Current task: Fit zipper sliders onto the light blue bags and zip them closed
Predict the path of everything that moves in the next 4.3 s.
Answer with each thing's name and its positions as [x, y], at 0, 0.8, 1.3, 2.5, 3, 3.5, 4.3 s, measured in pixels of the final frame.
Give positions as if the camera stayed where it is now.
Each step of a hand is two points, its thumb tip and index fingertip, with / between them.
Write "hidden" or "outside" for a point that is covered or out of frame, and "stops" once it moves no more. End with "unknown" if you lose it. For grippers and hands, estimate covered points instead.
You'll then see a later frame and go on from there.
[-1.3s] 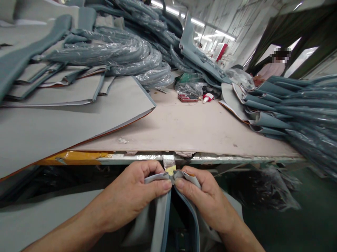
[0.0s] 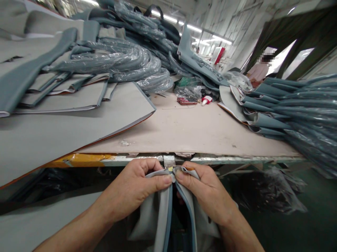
light blue bag with grey lining: [157, 216] [159, 225] [163, 232] outside hidden hidden hidden
left hand: [174, 178]/[158, 184] [178, 189]/[174, 188] [175, 168]/[168, 177] unknown
right hand: [175, 170]/[178, 184] [180, 180]/[189, 191] [181, 164]/[185, 176] unknown

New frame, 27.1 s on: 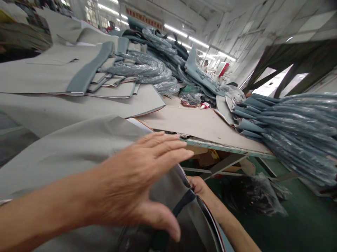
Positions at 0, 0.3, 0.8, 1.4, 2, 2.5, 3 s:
light blue bag with grey lining: [132, 203] [144, 208] [140, 199] [113, 181] [121, 170] [133, 187] [136, 184]
metal zipper slider: hidden hidden [178, 172] [179, 158] [173, 164] [173, 160] [174, 156]
left hand: [175, 233]/[183, 158] [191, 189]/[180, 185] [177, 178]/[170, 184] [167, 171]/[169, 167] [172, 166]/[179, 161] [173, 166]/[170, 173] [169, 160]/[167, 163]
right hand: [175, 199]/[178, 199] [185, 182]/[188, 183] [179, 162]/[182, 161] [180, 151]/[178, 151] [171, 155]/[169, 155] [176, 166]/[172, 156] [172, 160]/[173, 156]

